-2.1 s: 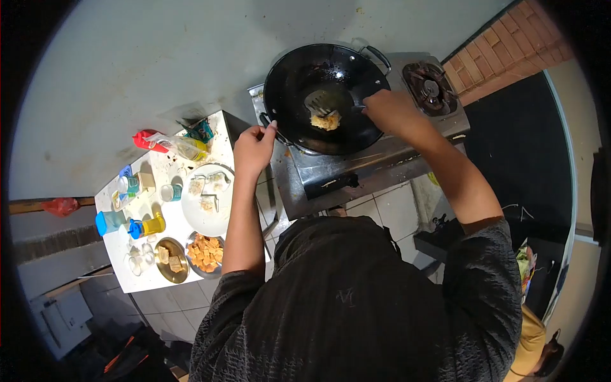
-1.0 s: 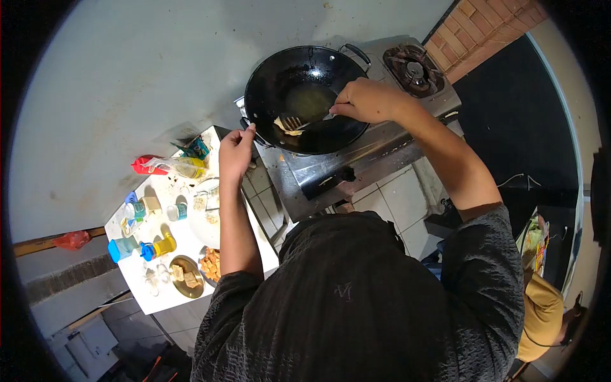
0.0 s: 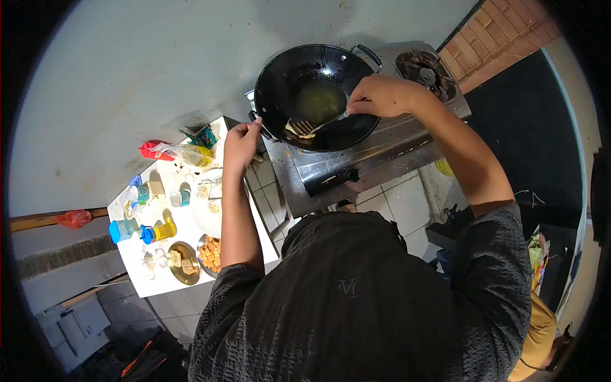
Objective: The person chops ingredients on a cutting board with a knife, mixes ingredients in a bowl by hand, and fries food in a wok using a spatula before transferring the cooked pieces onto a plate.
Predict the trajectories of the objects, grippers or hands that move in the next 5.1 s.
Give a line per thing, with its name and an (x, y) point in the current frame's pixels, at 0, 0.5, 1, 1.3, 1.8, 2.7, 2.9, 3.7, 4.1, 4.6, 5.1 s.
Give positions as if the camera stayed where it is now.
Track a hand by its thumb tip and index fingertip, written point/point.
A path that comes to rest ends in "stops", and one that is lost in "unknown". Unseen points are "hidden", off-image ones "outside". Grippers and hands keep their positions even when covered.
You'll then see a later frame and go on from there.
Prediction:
metal slotted spatula: (325, 123) (319, 123) (319, 124) (317, 124) (314, 120) (311, 107) (312, 106) (330, 116) (335, 121) (329, 121) (327, 122)
fried stuffed pastry square: (300, 133) (300, 133) (299, 134) (298, 135) (297, 132) (290, 123) (289, 121) (313, 134) stops
right hand: (352, 112)/(353, 109) (346, 117)/(344, 113) (344, 120)/(339, 113) (341, 118)/(338, 112) (333, 110)/(334, 111) (339, 66)/(334, 97) (345, 68)/(338, 98) (353, 69)/(346, 90) (354, 84)/(346, 103) (347, 84)/(339, 103) (345, 85)/(337, 104)

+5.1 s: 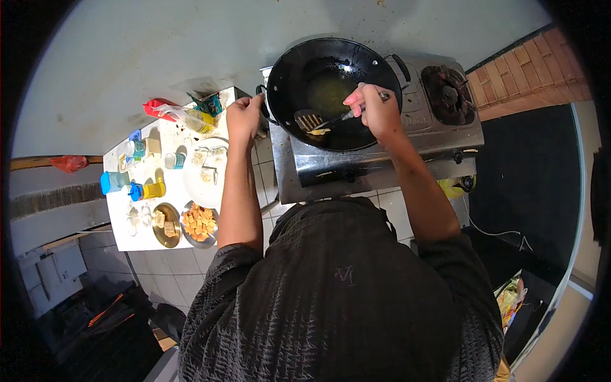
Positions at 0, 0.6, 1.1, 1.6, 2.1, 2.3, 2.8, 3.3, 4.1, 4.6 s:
metal slotted spatula: (334, 119) (337, 116) (334, 119) (338, 113) (340, 116) (343, 113) (341, 113) (347, 107) (349, 102) (352, 107)
fried stuffed pastry square: (317, 131) (315, 134) (311, 136) (309, 139) (312, 138) (314, 138) (317, 136) (321, 135) (329, 140) (334, 143)
round gold metal plate: (166, 224) (166, 224) (166, 224) (166, 224) (166, 224) (166, 224) (167, 226) (168, 232) (270, 214) (320, 195)
left hand: (260, 95)/(260, 108) (257, 89)/(255, 104) (243, 99)/(249, 112) (219, 203)/(225, 206) (197, 243)/(206, 246) (181, 247)/(189, 251) (175, 238)/(179, 237) (174, 248)/(176, 248) (248, 239)/(251, 236) (291, 213)/(296, 214)
right hand: (362, 86)/(348, 103) (367, 77)/(355, 93) (371, 76)/(358, 93) (362, 57)/(352, 84) (363, 55)/(356, 79) (362, 54)/(358, 76) (358, 53)/(356, 76) (362, 46)/(359, 70) (368, 31)/(359, 62) (374, 33)/(365, 68)

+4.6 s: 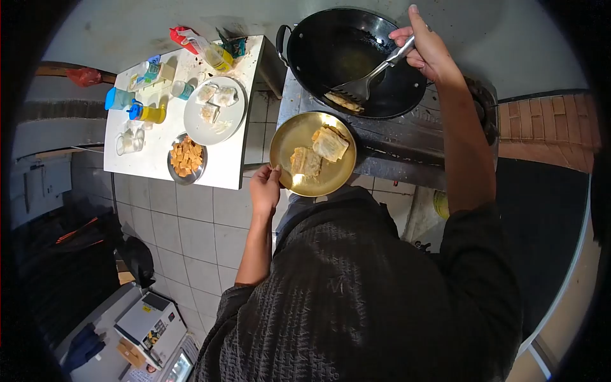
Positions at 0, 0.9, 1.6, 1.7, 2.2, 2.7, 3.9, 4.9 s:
metal slotted spatula: (374, 72) (399, 87) (386, 66) (384, 67) (382, 65) (379, 58) (377, 81) (378, 81)
fried stuffed pastry square: (344, 102) (340, 109) (347, 104) (348, 102) (350, 101) (353, 85) (351, 105) (351, 105)
round gold metal plate: (313, 154) (316, 145) (320, 142) (320, 142) (321, 143) (319, 150) (315, 144) (311, 143)
left hand: (278, 166)/(283, 169) (280, 154)/(285, 157) (283, 148)/(287, 154) (284, 148)/(288, 154) (284, 149)/(288, 156) (283, 155)/(285, 163) (278, 153)/(280, 161) (274, 152)/(275, 161)
right hand: (417, 9)/(398, 39) (461, 27)/(433, 48) (416, 4)/(400, 32) (416, 3)/(399, 32) outside/(396, 31) (415, 1)/(396, 27) (407, 21)/(389, 53) (415, 17)/(395, 48)

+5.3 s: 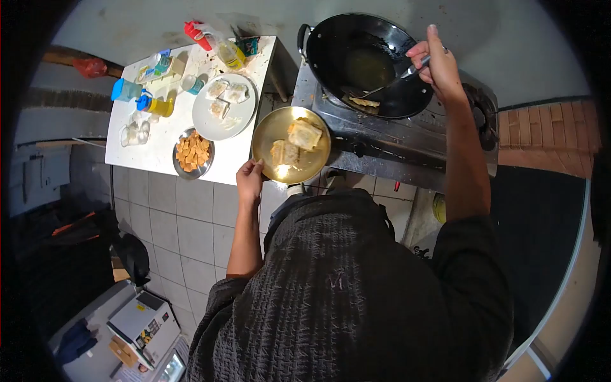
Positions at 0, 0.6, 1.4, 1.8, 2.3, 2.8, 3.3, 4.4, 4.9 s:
metal slotted spatula: (390, 84) (386, 86) (389, 86) (397, 79) (397, 75) (394, 61) (384, 68) (371, 77) (373, 78)
fried stuffed pastry square: (364, 102) (357, 102) (362, 100) (365, 95) (358, 84) (356, 79) (354, 91) (359, 95) (363, 95)
round gold metal plate: (291, 144) (239, 173) (251, 166) stops
left hand: (261, 162)/(265, 167) (229, 195)/(233, 195) (286, 35)/(272, 47) (308, 30)/(295, 36) (307, 35)/(295, 42) stops
right hand: (431, 28)/(411, 54) (432, 28)/(412, 52) (441, 36)/(417, 60) (445, 39)/(419, 57) (443, 33)/(420, 52) (439, 25)/(414, 40) (419, 16)/(400, 41) (400, 17)/(382, 50) (401, 17)/(382, 49)

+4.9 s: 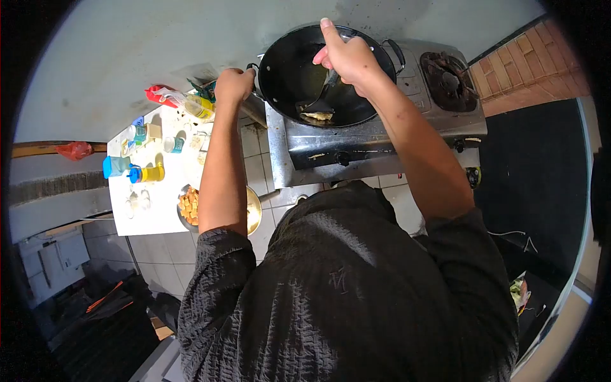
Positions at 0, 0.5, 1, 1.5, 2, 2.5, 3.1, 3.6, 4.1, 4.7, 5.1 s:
metal slotted spatula: (321, 95) (319, 95) (319, 98) (324, 93) (335, 85) (341, 76) (340, 73) (346, 75) (360, 85) (353, 80) (341, 95)
fried stuffed pastry square: (317, 116) (317, 115) (319, 117) (316, 114) (314, 113) (317, 110) (322, 115) (322, 118) (292, 143) (261, 162) (241, 168)
round gold metal plate: (248, 211) (248, 211) (248, 211) (248, 211) (248, 211) (235, 212) (248, 207) (302, 172) (297, 186) (264, 198) (242, 205)
left hand: (251, 71)/(245, 82) (253, 71)/(242, 80) (251, 70)/(245, 81) (248, 72)/(238, 90) (224, 205)/(225, 210) (245, 226)/(247, 223) (245, 234)/(244, 230) (278, 192)/(283, 191) (271, 202)/(278, 202) (243, 211)/(250, 211) (224, 219)/(230, 215)
right hand: (323, 23)/(320, 62) (324, 24)/(320, 62) (324, 31)/(322, 69) (328, 25)/(326, 62) (331, 20)/(328, 55) (341, 12)/(336, 43) (337, 7)/(334, 34) (351, 5)/(348, 35) (390, 8)/(367, 40) (365, 86)/(355, 83) (349, 127)/(348, 118)

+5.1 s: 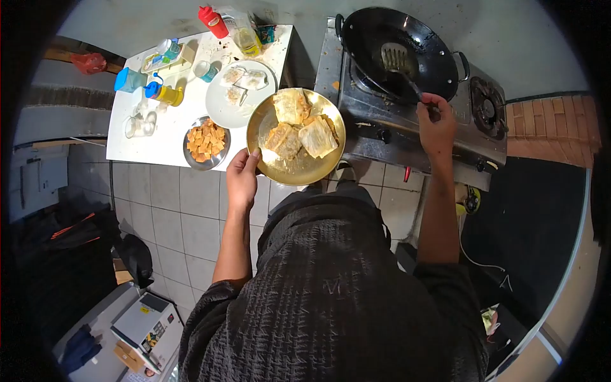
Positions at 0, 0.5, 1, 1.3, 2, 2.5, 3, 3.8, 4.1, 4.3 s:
metal slotted spatula: (407, 78) (404, 62) (404, 62) (404, 62) (404, 62) (404, 62) (404, 62) hidden hidden hidden
fried stuffed pastry square: (291, 106) (258, 120) (191, 148) (161, 141) (166, 133) (166, 129) (165, 128) (165, 128) hidden hidden
round gold metal plate: (296, 137) (256, 157) (187, 174) (153, 161) (165, 147) (169, 142) stops
left hand: (256, 151)/(263, 151) (229, 170)/(236, 168) (177, 191)/(184, 190) (150, 174)/(155, 173) (159, 161)/(163, 161) (162, 158)/(165, 160) (159, 172)/(163, 176) (163, 309)/(171, 309) (207, 369)/(210, 365) outside
right hand: (421, 103)/(423, 96) (387, 130)/(389, 125) (380, 132)/(390, 139) (344, 147)/(351, 157) (271, 224)/(277, 228) (264, 227)/(270, 229) (263, 224)/(269, 225) (199, 252)/(193, 248) (188, 318)/(184, 320) (203, 355)/(202, 359)

